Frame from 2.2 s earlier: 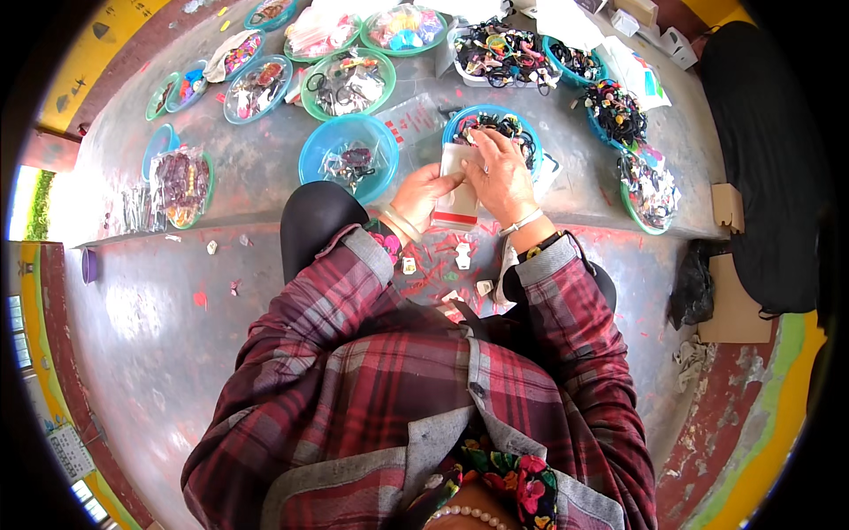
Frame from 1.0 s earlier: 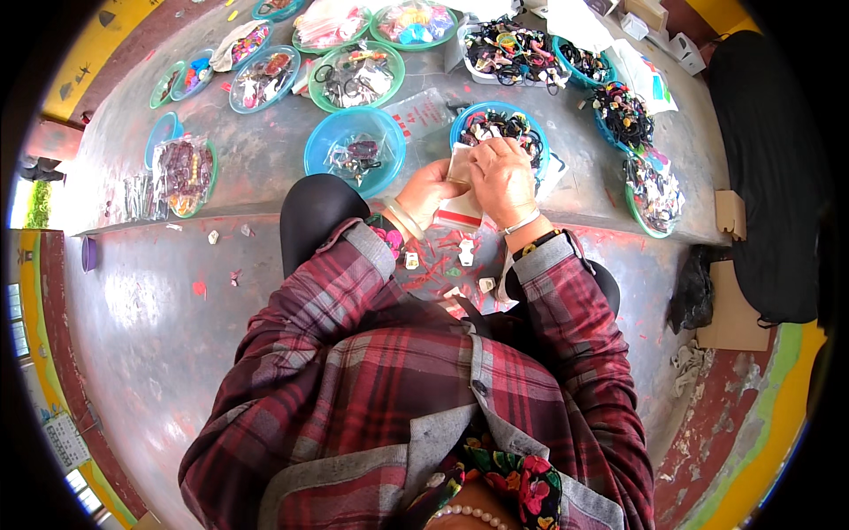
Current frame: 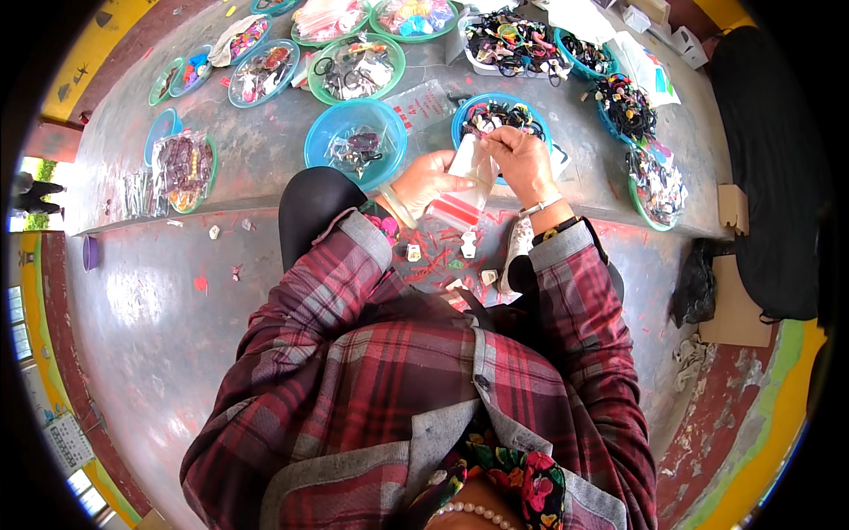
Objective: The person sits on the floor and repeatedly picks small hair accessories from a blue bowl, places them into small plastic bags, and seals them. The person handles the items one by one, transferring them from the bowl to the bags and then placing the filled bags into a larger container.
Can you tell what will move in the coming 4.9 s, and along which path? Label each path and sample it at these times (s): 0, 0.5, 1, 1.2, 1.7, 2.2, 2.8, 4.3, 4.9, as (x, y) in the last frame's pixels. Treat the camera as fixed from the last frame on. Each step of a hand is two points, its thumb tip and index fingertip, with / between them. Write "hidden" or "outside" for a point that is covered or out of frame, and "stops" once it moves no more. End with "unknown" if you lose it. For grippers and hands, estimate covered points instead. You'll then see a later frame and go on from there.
stack of clear plastic bags with red strips: (463, 185) (454, 174) (430, 190) (433, 182) (423, 163) (425, 168) (430, 178) (430, 178) hidden
small clear plastic bag: (474, 162) (501, 139) (493, 132) (500, 141) (486, 137) (459, 149) (453, 155) (462, 143) (469, 134)
left hand: (471, 182)/(480, 169) (457, 180)/(463, 165) (426, 189)/(426, 180) (431, 180)/(429, 175) (430, 170)/(417, 148) (463, 154)/(457, 117) (443, 147)/(448, 150) (453, 149)/(450, 151) (461, 152)/(461, 146)
right hand: (487, 143)/(487, 139) (530, 120)/(526, 124) (528, 118)/(523, 123) (531, 123)/(525, 126) (520, 122)/(512, 122) (489, 143)/(484, 149) (467, 170)/(465, 174) (472, 159)/(468, 158) (487, 144)/(494, 147)

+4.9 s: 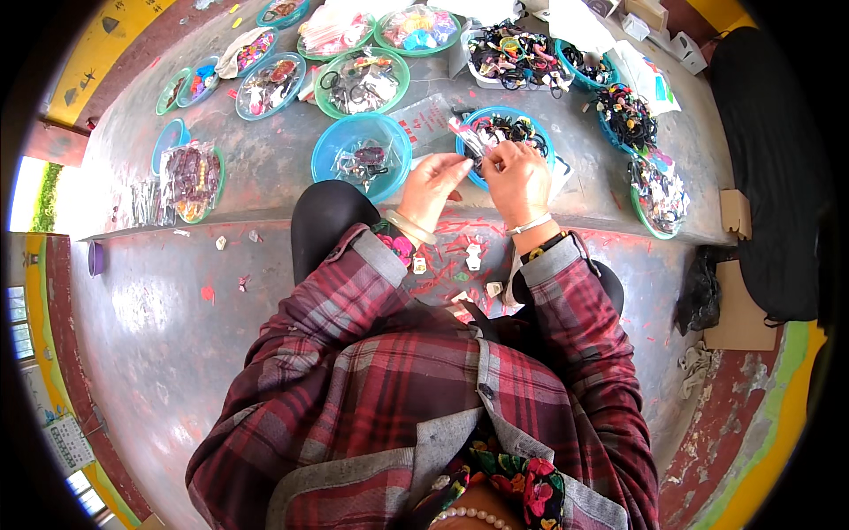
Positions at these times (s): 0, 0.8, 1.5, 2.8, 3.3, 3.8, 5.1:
small clear plastic bag: (472, 148) (468, 154) (471, 167) (471, 174) (474, 172) (470, 173) (474, 158)
left hand: (465, 166)/(465, 160) (456, 162)/(466, 164) (462, 173)/(468, 181) (456, 166)/(470, 163) (457, 167)/(474, 159) (454, 162)/(472, 160) (438, 153)/(454, 148)
right hand: (490, 158)/(497, 161) (483, 160)/(492, 150) (494, 160)/(493, 143) (489, 176)/(484, 182) (486, 168)/(477, 173) (483, 168)/(469, 173) (493, 162)/(485, 153)

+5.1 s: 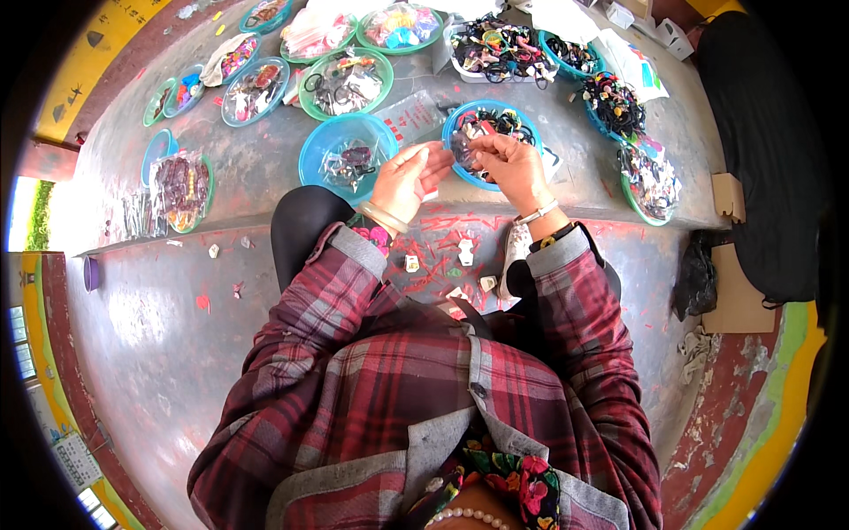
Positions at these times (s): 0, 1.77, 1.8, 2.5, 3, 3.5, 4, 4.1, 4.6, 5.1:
small clear plastic bag: (459, 152) (414, 130) (414, 131) (425, 138) (442, 147) (453, 162) stops
black hair tie with pale green bow: hidden (524, 184) (525, 183) (521, 142) (479, 138) (466, 155) stops
left hand: (423, 150)/(439, 144) (412, 126)/(420, 125) (413, 127)/(421, 126) (421, 132)/(428, 133) (434, 143)/(441, 143) (450, 160)/(455, 160) (450, 158)/(458, 163) (449, 157)/(459, 162) (450, 152)/(465, 158) (452, 155)/(468, 160)
right hand: (478, 156)/(470, 147) (530, 174)/(532, 179) (531, 174)/(534, 179) (525, 153)/(520, 149) (496, 147)/(493, 140) (478, 154)/(472, 147) (480, 154)/(474, 150) (481, 157)/(473, 152) (477, 156)/(475, 141) (478, 160)/(470, 138)

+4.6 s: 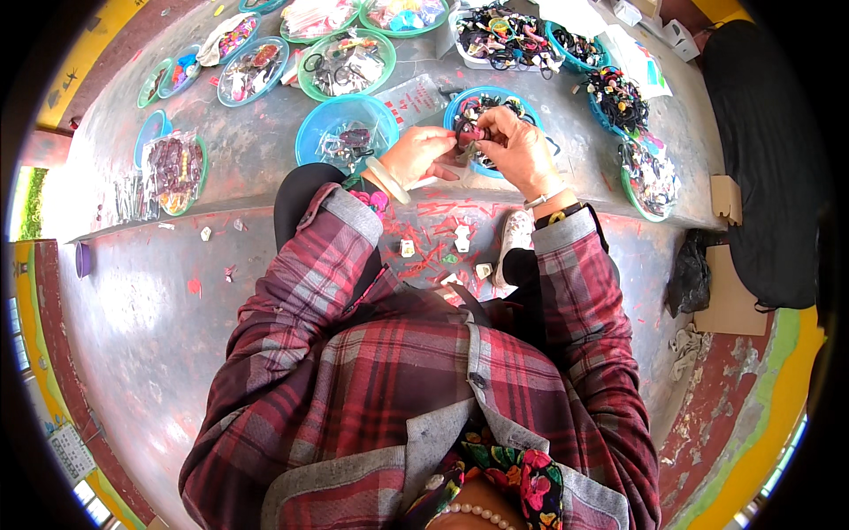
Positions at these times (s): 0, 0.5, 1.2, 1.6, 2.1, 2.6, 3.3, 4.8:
right hand: (482, 141)/(481, 126) (483, 146)/(476, 123) (487, 139)/(478, 121) (487, 138)/(481, 113) (482, 141)/(468, 120) (479, 149)/(468, 143) (473, 169)/(458, 159) (475, 159)/(463, 140)

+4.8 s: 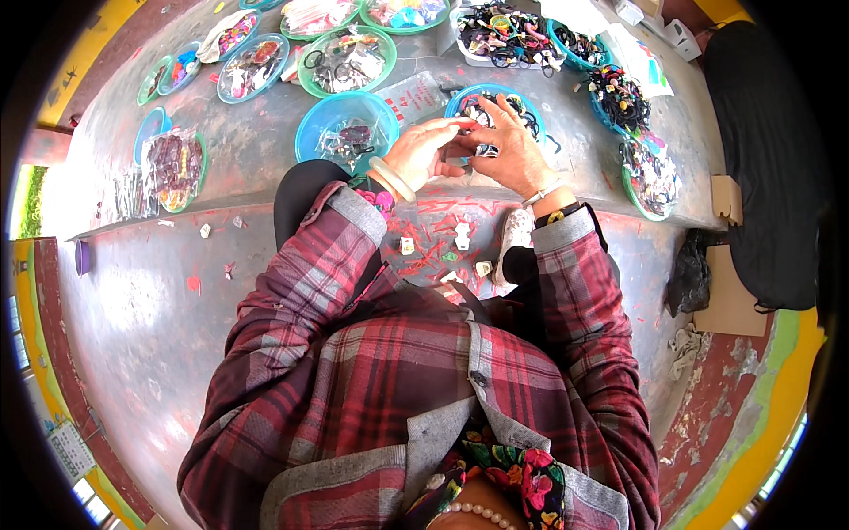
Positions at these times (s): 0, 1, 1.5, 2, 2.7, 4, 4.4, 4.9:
small clear plastic bag: (459, 147) (471, 131) (470, 134) (474, 125) (484, 117) (463, 132) (458, 142) (458, 147)
black hair tie with pale green bow: (459, 151) (470, 135) (470, 138) (472, 140) (481, 129) (464, 143) (456, 154) hidden
left hand: (453, 125)/(473, 125) (450, 117)/(466, 112) (444, 120)/(458, 123) (457, 132)/(463, 130) (456, 132)/(461, 136) (440, 115)/(453, 116) (451, 126)/(465, 124) (457, 146)/(470, 142)
right hand: (475, 156)/(464, 137) (487, 123)/(482, 125) (489, 118)/(483, 125) (502, 112)/(495, 118) (514, 107)/(506, 110) (477, 130)/(471, 137) (470, 131)/(471, 124) (469, 142)/(471, 141)

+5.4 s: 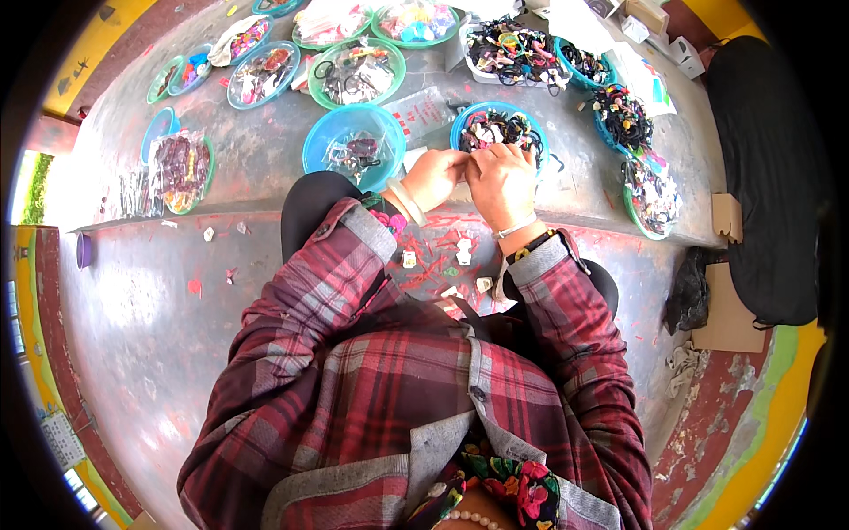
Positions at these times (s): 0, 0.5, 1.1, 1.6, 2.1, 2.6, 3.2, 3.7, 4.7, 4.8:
small clear plastic bag: hidden hidden (465, 163) (466, 164) (467, 166) (464, 155) (431, 142) (436, 147) stops
black hair tie with pale green bow: hidden hidden hidden hidden hidden (464, 160) (435, 154) (439, 160) stops
thin red adhesive backing strip: hidden hidden hidden hidden hidden (489, 145) (458, 208) hidden hidden hidden
left hand: (464, 167)/(474, 162) (466, 167)/(474, 162) (465, 154)/(473, 153) (466, 164)/(475, 157) (469, 163)/(476, 155) (452, 138)/(469, 143) (413, 119)/(427, 119) (415, 120)/(433, 121) (421, 122)/(435, 123) (423, 122)/(437, 123)
right hand: (475, 161)/(481, 166) (476, 160)/(481, 164) (480, 154)/(479, 150) (476, 159)/(480, 160) (481, 156)/(482, 156) (506, 139)/(503, 136) (462, 198)/(461, 196) (465, 226)/(445, 214) (440, 220)/(434, 219) (444, 215)/(432, 211)

